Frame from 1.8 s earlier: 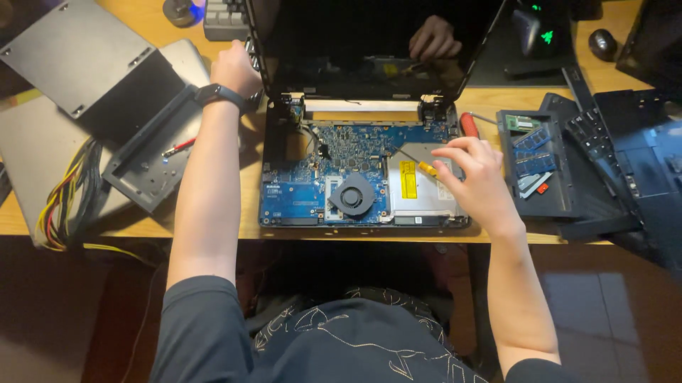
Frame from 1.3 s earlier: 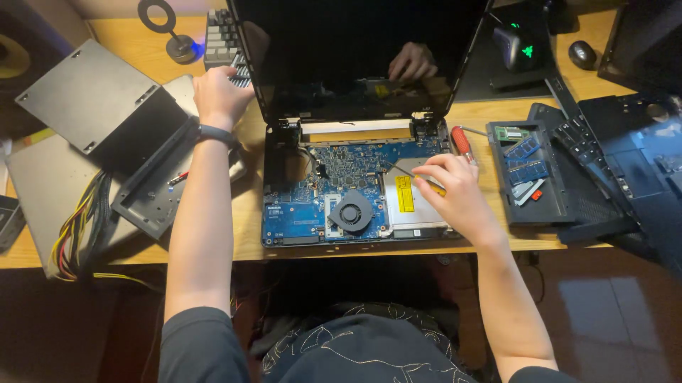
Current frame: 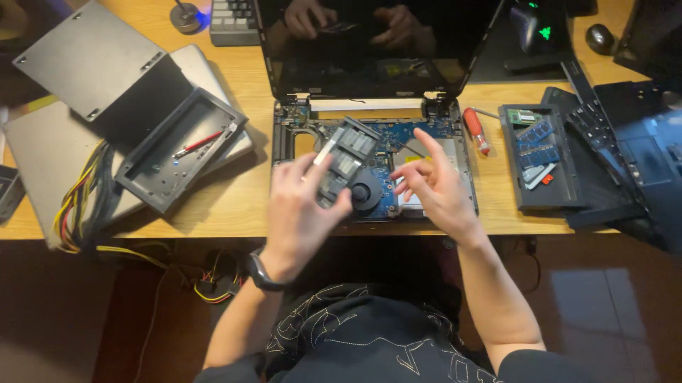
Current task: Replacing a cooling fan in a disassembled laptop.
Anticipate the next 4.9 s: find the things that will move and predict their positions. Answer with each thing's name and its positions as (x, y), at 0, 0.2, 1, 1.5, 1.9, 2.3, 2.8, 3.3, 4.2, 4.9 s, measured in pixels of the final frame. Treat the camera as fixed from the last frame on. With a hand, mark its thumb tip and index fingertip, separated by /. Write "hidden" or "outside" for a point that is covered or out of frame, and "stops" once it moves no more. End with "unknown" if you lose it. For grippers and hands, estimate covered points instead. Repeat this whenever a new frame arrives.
black screwdriver bit case: (343, 160) (381, 187) (214, 209) (219, 214) (218, 215) (215, 218) (221, 218) (218, 223) (215, 220) (213, 218)
silver precision screwdriver handle: (328, 148) (367, 173) (198, 203) (209, 202) (208, 202) (204, 216) (209, 211) (207, 215) (206, 208) (206, 201)
left hand: (341, 191)/(325, 156) (371, 218)/(357, 177) (226, 236)/(192, 213) (236, 238)/(191, 211) (237, 235)/(198, 214) (210, 239)/(183, 225) (215, 241)/(197, 224) (185, 241)/(180, 231) (196, 240)/(200, 224) (189, 235)/(195, 221)
right hand: (407, 172)/(413, 136) (400, 179)/(403, 145) (309, 205)/(299, 199) (223, 195)/(222, 182) (221, 197)/(220, 192) (226, 197)/(221, 189) (238, 187)/(225, 182) (231, 189)/(222, 182) stops

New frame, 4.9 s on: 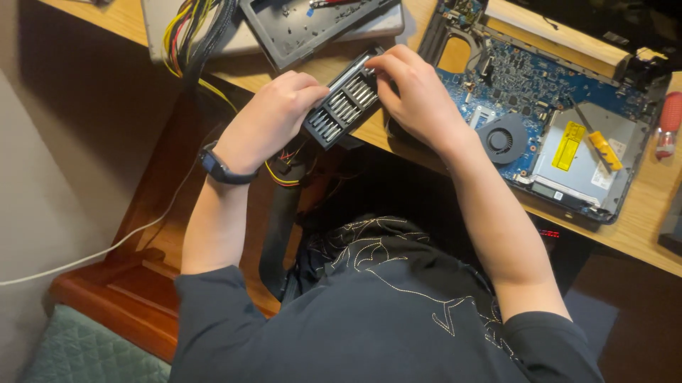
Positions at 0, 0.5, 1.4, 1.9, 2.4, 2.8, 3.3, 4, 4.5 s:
black screwdriver bit case: (345, 100) (350, 98) (352, 102) (359, 88) (355, 96) (357, 96) (352, 96) (361, 82) (349, 97)
silver precision screwdriver handle: (346, 76) (348, 78) (371, 75) (518, 102) (551, 169) (546, 176) (521, 189) (486, 227) (491, 232)
left hand: (313, 107)/(326, 94) (315, 111)/(326, 98) (337, 104)/(338, 70) (352, 115)/(349, 93) (346, 94)/(343, 92) (343, 93)/(345, 88) (339, 97)/(345, 87) (352, 115)/(358, 81) (331, 145)/(331, 87)
right hand: (379, 79)/(371, 64) (379, 82)/(375, 67) (385, 75)/(376, 45) (460, 91)/(452, 89) (498, 145)/(492, 144) (499, 153)/(492, 152) (476, 168)/(471, 163) (445, 214)/(451, 204) (452, 214)/(458, 206)

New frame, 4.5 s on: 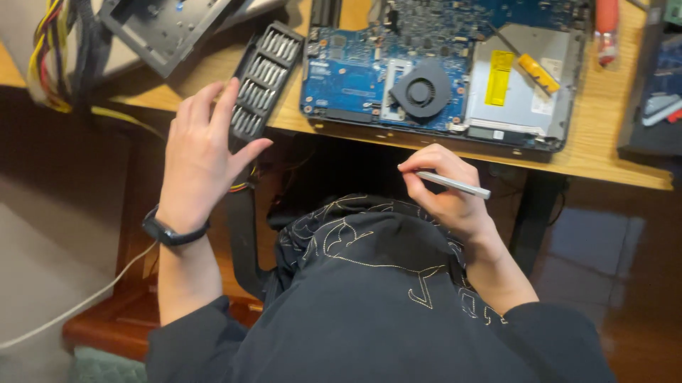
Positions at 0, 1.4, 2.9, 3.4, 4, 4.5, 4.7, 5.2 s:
silver precision screwdriver handle: (450, 183) (434, 190) (465, 187) (463, 186) (483, 183) (615, 165) (615, 166) (612, 161)
small metal screwdriver bit: hidden hidden (413, 175) (410, 186) (429, 183) (551, 137) stops
left hand: (263, 142)/(235, 83) (230, 130)/(240, 115) (408, 186)/(406, 174) (408, 190)/(407, 180) (436, 188)/(438, 162) (484, 115)/(494, 108) (493, 107)/(490, 106) (501, 102)/(498, 101)
right hand: (408, 175)/(409, 166) (399, 188)/(399, 180) (426, 182)/(423, 173) (423, 190)/(424, 185) (443, 187)/(441, 180) (588, 144)/(581, 144) stops

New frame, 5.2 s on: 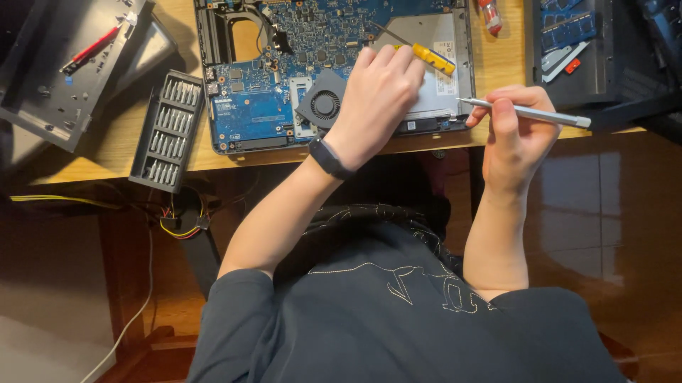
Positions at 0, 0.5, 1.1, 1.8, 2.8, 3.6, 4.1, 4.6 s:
silver precision screwdriver handle: (531, 113) (487, 148) (469, 148) (467, 146) (469, 140) (466, 140) (470, 137) (473, 134)
small metal screwdriver bit: (465, 100) (411, 127) (397, 117) (393, 119) (391, 126) (391, 130) (390, 124) (395, 127)
left hand: (413, 80)/(409, 79) (393, 108)/(406, 112) (379, 110)/(399, 110) (373, 108)/(397, 115) (376, 123)/(391, 125) (377, 127)/(388, 125) (374, 128)/(391, 117) (380, 131)/(392, 120)
right hand: (502, 99)/(498, 100) (453, 139)/(453, 128) (434, 136)/(441, 123) (433, 134)/(439, 122) (432, 127)/(432, 120) (421, 131)/(425, 129) (431, 128)/(431, 125) (435, 127)/(435, 125)

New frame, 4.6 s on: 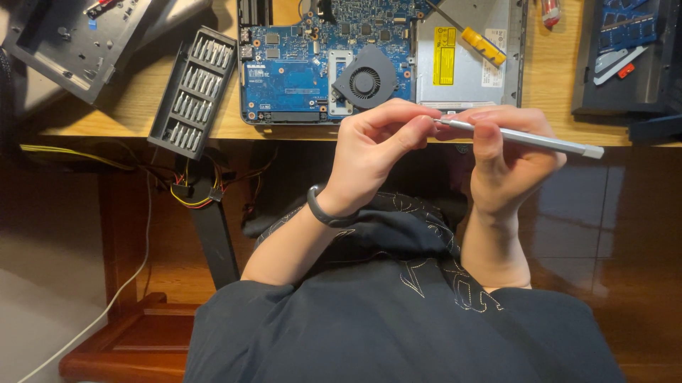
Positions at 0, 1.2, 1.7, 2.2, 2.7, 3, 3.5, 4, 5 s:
silver precision screwdriver handle: (524, 138) (526, 135) (519, 143) (517, 139) (546, 143) (572, 113) (563, 91) (519, 127) (374, 130)
small metal screwdriver bit: (440, 121) (441, 131) (437, 134) (439, 136) (462, 127) (505, 89) (505, 72) (466, 96) (111, 113)
left hand: (423, 124)/(437, 114) (423, 137)/(429, 126) (421, 139)/(421, 128) (425, 141)/(422, 129) (439, 126)/(439, 116) (451, 71)/(448, 68) (448, 62)/(454, 54) (451, 99)/(462, 89) (108, 120)/(100, 116)
right hand: (487, 126)/(481, 125) (492, 127)/(479, 129) (475, 141)/(475, 130) (481, 131)/(470, 141) (502, 129)/(501, 131) (542, 87)/(538, 91) (528, 71)/(524, 73) (498, 114)/(484, 97) (344, 128)/(335, 113)

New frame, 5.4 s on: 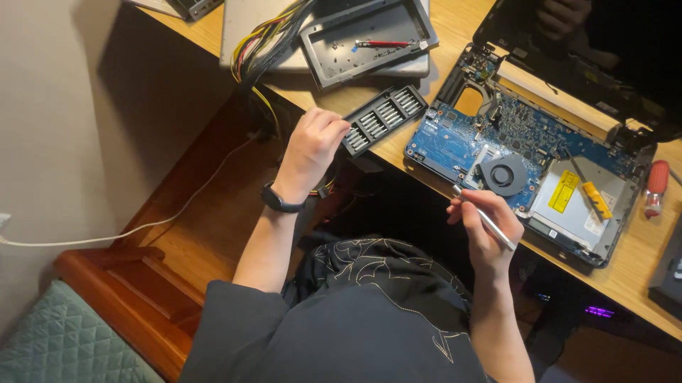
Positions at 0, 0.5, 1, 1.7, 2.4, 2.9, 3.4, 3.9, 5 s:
silver precision screwdriver handle: (486, 219) (491, 218) (488, 219) (489, 219) (488, 225) (507, 248) (510, 251) (513, 255) (547, 264)
small metal screwdriver bit: hidden hidden hidden hidden (391, 128) (461, 184) (470, 208) (479, 214) (506, 227)
left hand: (347, 136)/(348, 127) (355, 154)/(350, 128) (351, 159)/(352, 133) (352, 145)/(360, 131) (383, 134)/(391, 126) (444, 181)/(461, 180) (455, 206)/(464, 199) (470, 217)/(481, 210) (500, 222)/(507, 221)
right hand: (467, 205)/(465, 192) (473, 204)/(473, 192) (471, 203)/(470, 191) (470, 205)/(469, 194) (469, 209)/(468, 198) (488, 229)/(491, 217) (484, 231)/(489, 219) (488, 231)/(491, 224) (522, 246)/(519, 236)

